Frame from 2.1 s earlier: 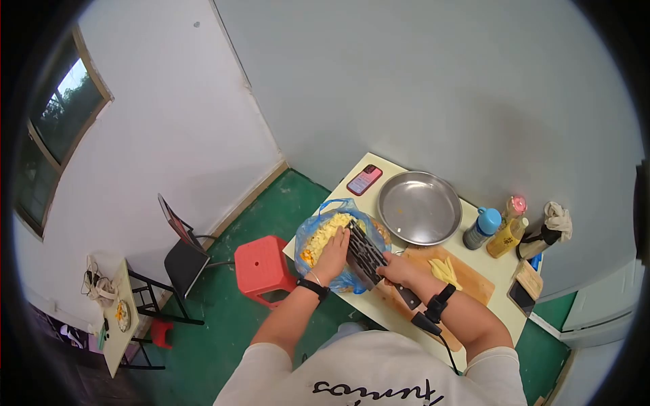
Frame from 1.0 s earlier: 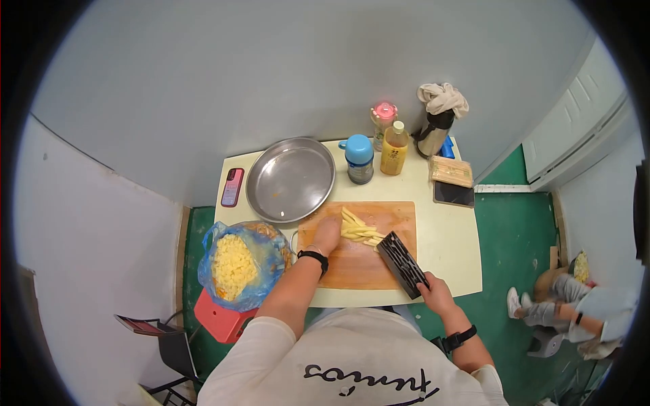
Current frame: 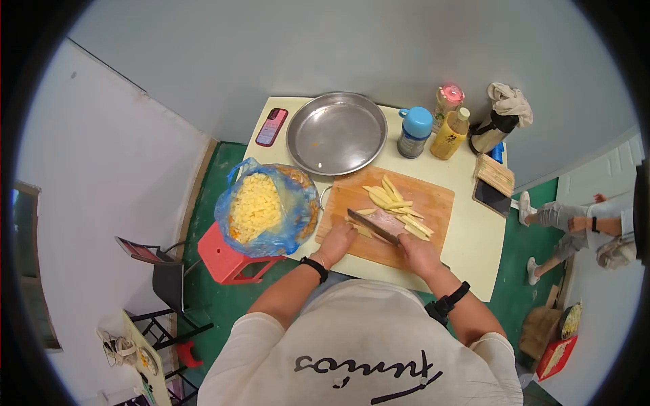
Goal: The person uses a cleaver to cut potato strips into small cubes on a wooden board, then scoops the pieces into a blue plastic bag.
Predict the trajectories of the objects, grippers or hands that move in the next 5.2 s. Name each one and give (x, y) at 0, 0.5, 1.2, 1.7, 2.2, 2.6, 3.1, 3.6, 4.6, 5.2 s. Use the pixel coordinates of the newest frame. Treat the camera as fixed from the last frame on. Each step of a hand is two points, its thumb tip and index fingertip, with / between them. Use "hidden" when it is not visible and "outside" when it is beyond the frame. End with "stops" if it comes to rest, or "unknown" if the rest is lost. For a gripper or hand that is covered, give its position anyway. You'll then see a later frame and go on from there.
black patterned cleaver: (374, 227) (369, 231) (373, 224) (395, 219) (398, 226) (394, 229) (395, 226) (397, 226) (386, 230) (380, 230)
left hand: (351, 239)/(355, 231) (351, 242)/(357, 232) (344, 233)/(348, 221) (358, 230)/(369, 213) (355, 237)/(355, 226) (353, 235)/(355, 219) (354, 227)/(350, 221) (345, 211)/(343, 204) (354, 236)/(354, 230) (354, 237)/(355, 235)
right hand: (403, 246)/(403, 242) (401, 249)/(395, 242) (402, 244)/(398, 239) (415, 243)/(418, 241) (418, 248)/(421, 245) (414, 250)/(418, 247) (415, 248)/(417, 245) (418, 250)/(420, 247) (414, 247)/(416, 244) (414, 248)/(409, 242)

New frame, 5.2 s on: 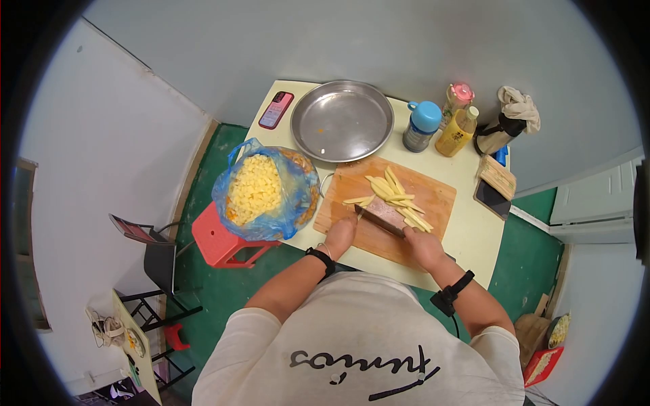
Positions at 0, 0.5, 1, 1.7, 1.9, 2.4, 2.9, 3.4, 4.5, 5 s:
potato strip: (360, 214) (357, 218) (354, 224) (352, 229) hidden hidden hidden hidden hidden hidden
left hand: (353, 227)/(354, 225) (349, 230)/(352, 226) (350, 235)/(350, 229) (352, 234)/(347, 234) (352, 235)/(347, 235) (350, 235)/(345, 235) (352, 217)/(348, 219) (341, 202)/(340, 199) (352, 219)/(350, 217) unknown
right hand: (414, 242)/(409, 236) (410, 240)/(408, 237) (405, 243)/(406, 239) (405, 248)/(405, 244) (403, 248)/(405, 244) (401, 249)/(403, 245) (416, 250)/(415, 245) (401, 247)/(402, 243) (402, 235)/(405, 226) unknown

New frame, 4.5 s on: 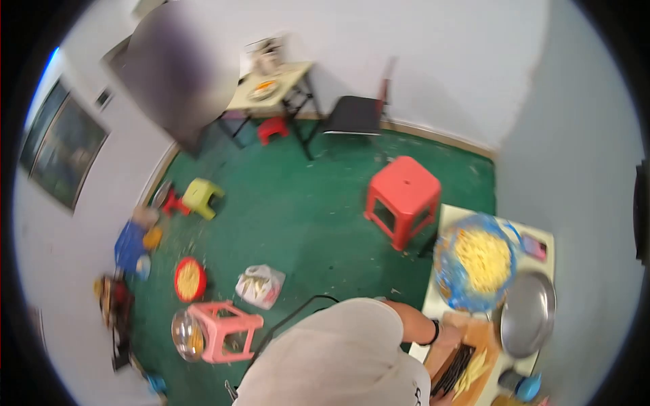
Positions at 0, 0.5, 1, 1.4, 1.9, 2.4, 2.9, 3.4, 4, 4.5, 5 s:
black patterned cleaver: (453, 371) (453, 371) (453, 371) (453, 371) (454, 368) (454, 369) (452, 367) (452, 367) (456, 366) (461, 383) (447, 392)

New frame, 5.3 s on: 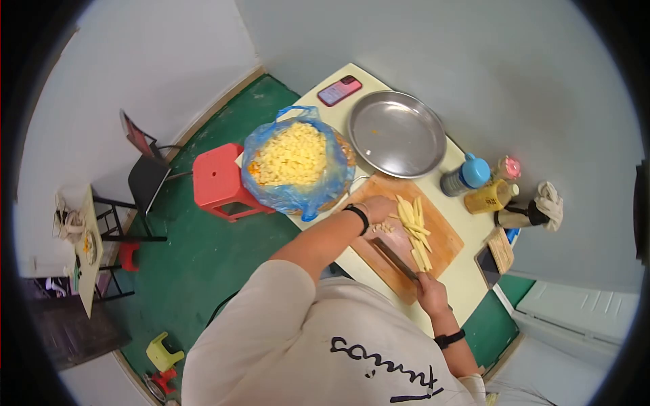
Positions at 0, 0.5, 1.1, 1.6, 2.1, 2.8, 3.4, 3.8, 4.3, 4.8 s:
black patterned cleaver: (396, 260) (382, 239) (400, 255) (391, 227) (388, 232) (384, 236) (380, 239) (400, 239) (406, 254) (385, 239)
potato strip: hidden hidden (397, 205) (363, 219) (364, 219) (362, 223) hidden hidden hidden hidden
left hand: (389, 215)/(390, 212) (373, 201)/(375, 199) (387, 209)/(388, 205) (358, 220)/(357, 218) (361, 226)/(358, 226) (358, 227)/(356, 230) (357, 228)/(355, 230) (363, 221)/(367, 215) (366, 220)/(377, 212) (377, 221)/(385, 210)
right hand: (419, 282)/(418, 276) (402, 263)/(403, 260) (416, 281)/(416, 275) (406, 254)/(408, 253) (402, 260)/(406, 258) (402, 267)/(402, 261) (399, 268)/(399, 263) (408, 274)/(411, 269) (404, 277)/(408, 277) (382, 260)/(382, 261)

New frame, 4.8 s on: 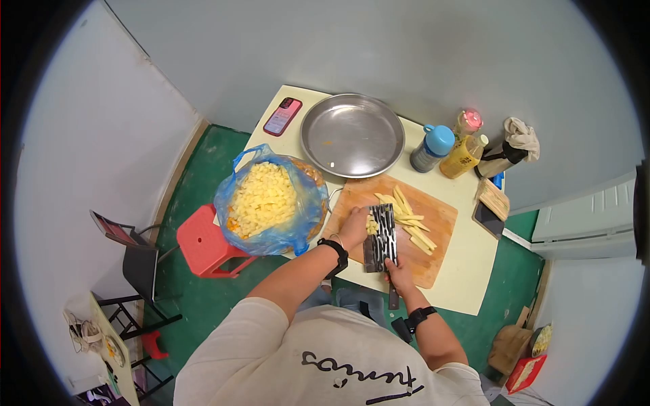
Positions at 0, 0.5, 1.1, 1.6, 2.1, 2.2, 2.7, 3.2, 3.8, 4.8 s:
black patterned cleaver: (381, 239) (319, 200) (285, 198) (310, 194) (428, 236) (433, 244) (435, 249) (447, 248) (445, 263) (401, 239)
small heap of potato cubes: (372, 225) (278, 194) hidden hidden hidden hidden hidden hidden hidden hidden
left hand: (365, 225)/(369, 212) (294, 195)/(294, 168) (274, 211)/(270, 183) (261, 206)/(259, 185) (366, 231)/(366, 230) (368, 224)/(368, 220) (351, 206)/(353, 202) (338, 193)/(340, 190) (373, 229)/(374, 228) (368, 247)/(370, 241)
right hand: (386, 260)/(386, 260) (336, 224)/(340, 219) (304, 215)/(310, 213) (335, 214)/(340, 210) (437, 259)/(439, 257) (441, 268)/(443, 266) (444, 272)/(446, 271) (452, 272)/(454, 273) (449, 287)/(451, 287) (424, 267)/(422, 261)

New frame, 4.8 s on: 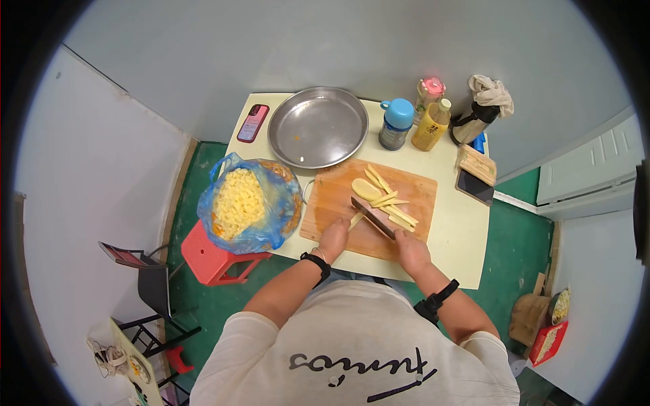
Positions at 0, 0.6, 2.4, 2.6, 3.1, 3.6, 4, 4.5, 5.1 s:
black patterned cleaver: (374, 219) (370, 223) hidden (368, 237) (365, 240) (390, 221) (379, 226) (336, 201) (260, 196)
potato strip: (356, 219) (355, 219) hidden hidden (355, 219) (352, 221) (355, 218) (311, 183) hidden

